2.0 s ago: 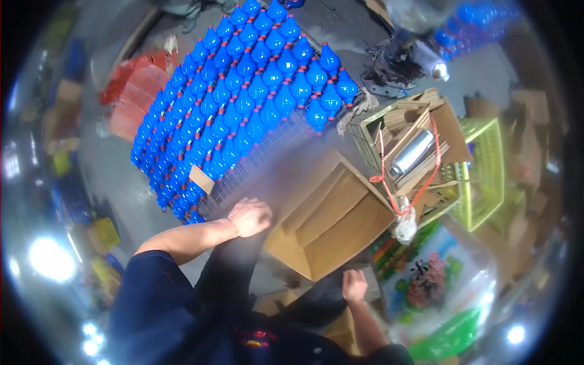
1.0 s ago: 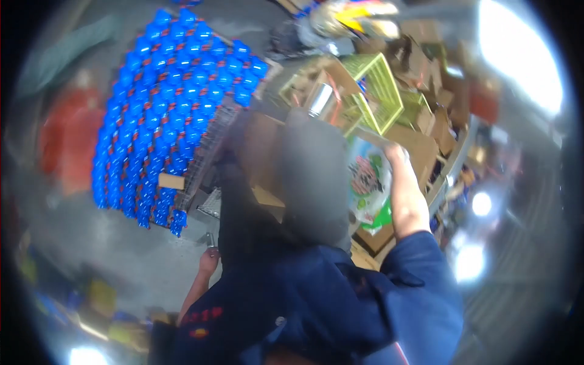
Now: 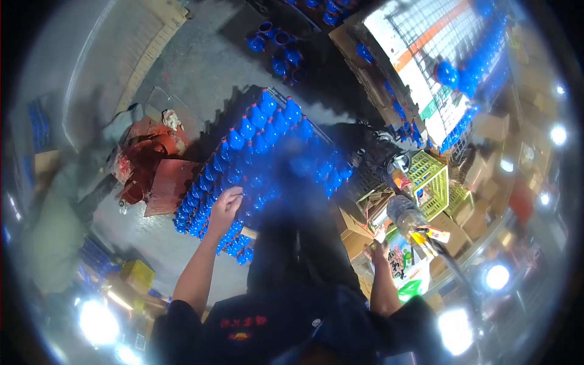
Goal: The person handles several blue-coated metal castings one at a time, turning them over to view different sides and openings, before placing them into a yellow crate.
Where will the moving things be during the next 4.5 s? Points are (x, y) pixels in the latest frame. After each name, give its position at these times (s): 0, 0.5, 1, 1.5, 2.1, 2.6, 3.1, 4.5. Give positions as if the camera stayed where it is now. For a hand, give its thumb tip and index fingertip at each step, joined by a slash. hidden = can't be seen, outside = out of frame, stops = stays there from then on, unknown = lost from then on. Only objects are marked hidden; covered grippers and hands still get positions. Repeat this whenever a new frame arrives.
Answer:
blue casting with red rims: (256, 43) (256, 43) (256, 43) (256, 43) (256, 43) (254, 47) (244, 44) (258, 44)
left hand: (240, 199)/(241, 191) (190, 237)/(192, 237) (147, 65)/(150, 60) (224, 40)/(229, 40) (248, 32)/(254, 32) (247, 43)/(246, 44) (224, 31)/(233, 34) (250, 35)/(251, 38)
right hand: (377, 239)/(379, 238) (342, 182)/(342, 177) (282, 139)/(287, 138) (264, 85)/(265, 85) (208, 34)/(212, 32) (231, 50)/(235, 52) (246, 55)/(251, 53) (245, 41)/(255, 51)

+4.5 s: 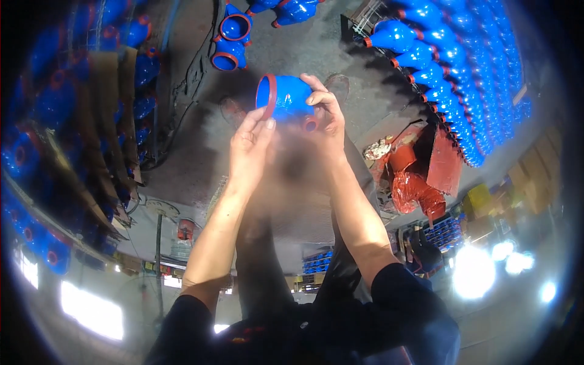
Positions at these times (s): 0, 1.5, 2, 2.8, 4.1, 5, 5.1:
blue casting with red rims: (287, 99) (282, 103) (269, 107) (314, 356) hidden hidden hidden
left hand: (270, 120)/(275, 110) (266, 116)/(266, 109) (261, 120)/(261, 114) (289, 347)/(305, 323) unknown
right hand: (288, 130)/(308, 104) (279, 127)/(294, 99) (274, 135)/(287, 103) outside/(369, 355) unknown

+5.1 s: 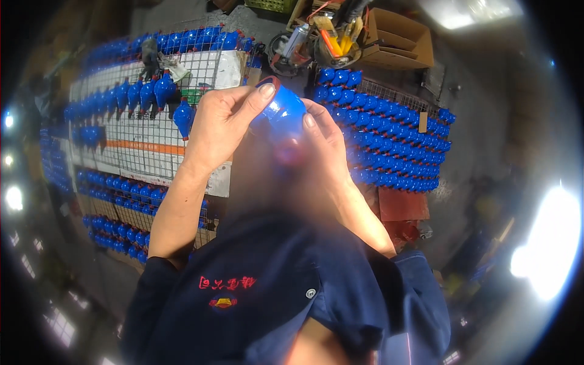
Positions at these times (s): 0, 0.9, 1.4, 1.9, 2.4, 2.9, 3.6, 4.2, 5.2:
blue casting with red rims: (282, 119) (288, 162) (309, 175) (314, 183) (307, 182) (298, 177) (305, 197) (390, 315) (378, 302)
left hand: (269, 90)/(269, 110) (257, 127)/(272, 125) (278, 158)/(287, 151) (287, 170)/(293, 159) (284, 160)/(290, 153) (259, 152)/(267, 148) (266, 165)/(266, 159) (413, 261)/(371, 264) (401, 247)/(373, 252)
right hand: (305, 116)/(296, 104) (310, 160)/(310, 135) (319, 172)/(320, 137) (322, 174)/(318, 141) (316, 173)/(310, 143) (310, 176)/(314, 148) (312, 192)/(317, 165) (384, 266)/(416, 251) (374, 276)/(397, 252)

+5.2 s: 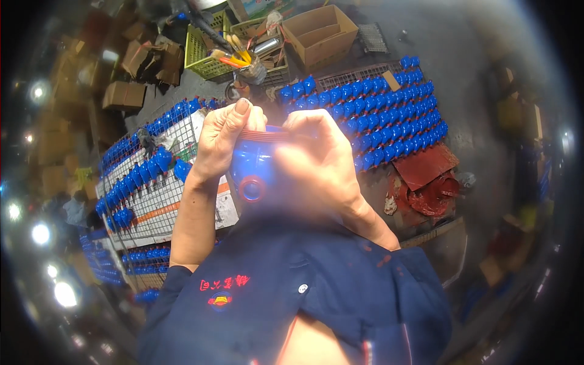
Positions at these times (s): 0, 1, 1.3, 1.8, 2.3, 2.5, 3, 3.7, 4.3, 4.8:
blue casting with red rims: (262, 162) (291, 231) (300, 243) (289, 221) (298, 187) (289, 178) (280, 163) stops
blue casting with red rims: hidden hidden hidden hidden (289, 225) (289, 225) (289, 225) (289, 221) (289, 205) (291, 196)
left hand: (244, 103)/(253, 134) (284, 201)/(288, 215) (294, 239)/(294, 232) (277, 229)/(281, 214) (270, 253)/(268, 247) (293, 249)/(293, 244) (304, 240)/(301, 240) (286, 227)/(298, 227) (285, 215)/(284, 212) (277, 213)/(279, 209)
right hand: (277, 158)/(290, 128) (298, 223)/(300, 222) (301, 234)/(300, 229) (290, 215)/(288, 213) (304, 188)/(303, 188) (294, 181)/(294, 181) (277, 166)/(279, 166) (283, 217)/(279, 218) (288, 191)/(283, 199) (293, 185)/(286, 189)

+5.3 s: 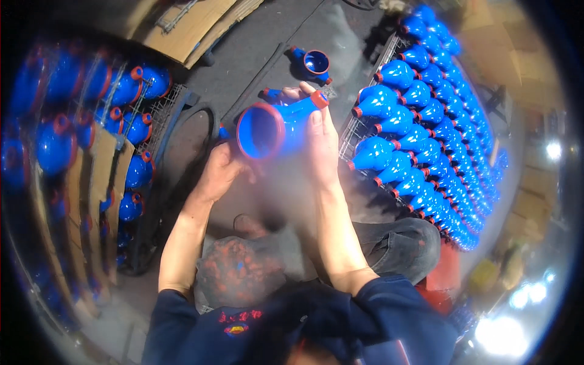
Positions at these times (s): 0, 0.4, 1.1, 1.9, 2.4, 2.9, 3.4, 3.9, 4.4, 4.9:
blue casting with red rims: (274, 128) (274, 121) (284, 122) (282, 140) (277, 139) (282, 172) (286, 180) (310, 161) (306, 168) (302, 176)
blue casting with red rims: (285, 135) (285, 135) (285, 135) (285, 135) (285, 135) (285, 135) (285, 135) (294, 156) (294, 162) (308, 155)
blue casting with red rims: (257, 118) (257, 118) (257, 118) (257, 118) (257, 118) (257, 118) (257, 118) (257, 118) (257, 118) (264, 133)
left hand: (251, 150)/(259, 150) (239, 143)/(232, 126) (250, 147)/(240, 128) (268, 168)/(264, 127) (269, 164)/(261, 135) (291, 199)/(281, 162) (271, 148)/(264, 134) (296, 176)/(295, 171) (244, 111)/(241, 100) (264, 128)/(258, 126)
right hand: (319, 112)/(303, 88) (316, 108)/(303, 84) (329, 110)/(313, 84) (299, 110)/(281, 108) (295, 115)/(287, 112) (315, 176)/(320, 171) (304, 180)/(302, 173) (308, 168)/(312, 169) (306, 170)/(311, 174) (322, 165)/(319, 173)

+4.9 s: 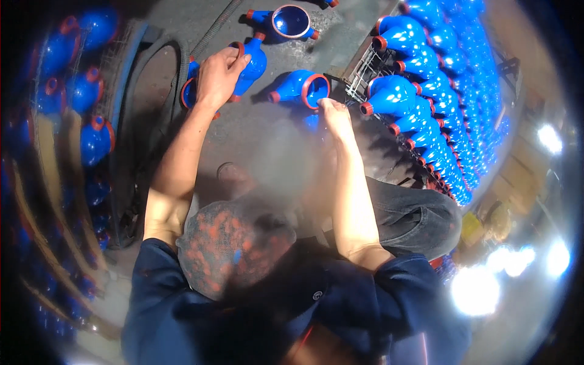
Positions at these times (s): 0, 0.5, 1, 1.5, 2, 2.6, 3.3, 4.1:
blue casting with red rims: (304, 89) (310, 87) (297, 89) (291, 87) (287, 88) hidden hidden hidden
blue casting with red rims: (248, 64) (228, 61) (233, 67) (227, 76) (243, 95) (288, 85) (289, 82) (330, 67)
left hand: (247, 57)/(239, 56) (207, 46)/(217, 51) (205, 58)/(214, 61) (200, 74)/(214, 71) (210, 67)/(225, 68) (255, 78)/(264, 62) (256, 71)/(265, 58) (262, 59)/(277, 40)
right hand: (321, 101)/(317, 110) (328, 100)/(322, 109) (313, 95)/(311, 113) (304, 91)/(302, 107) (285, 74)/(277, 65) (325, 68)/(273, 68) (323, 69)/(273, 73) (342, 65)/(280, 60)

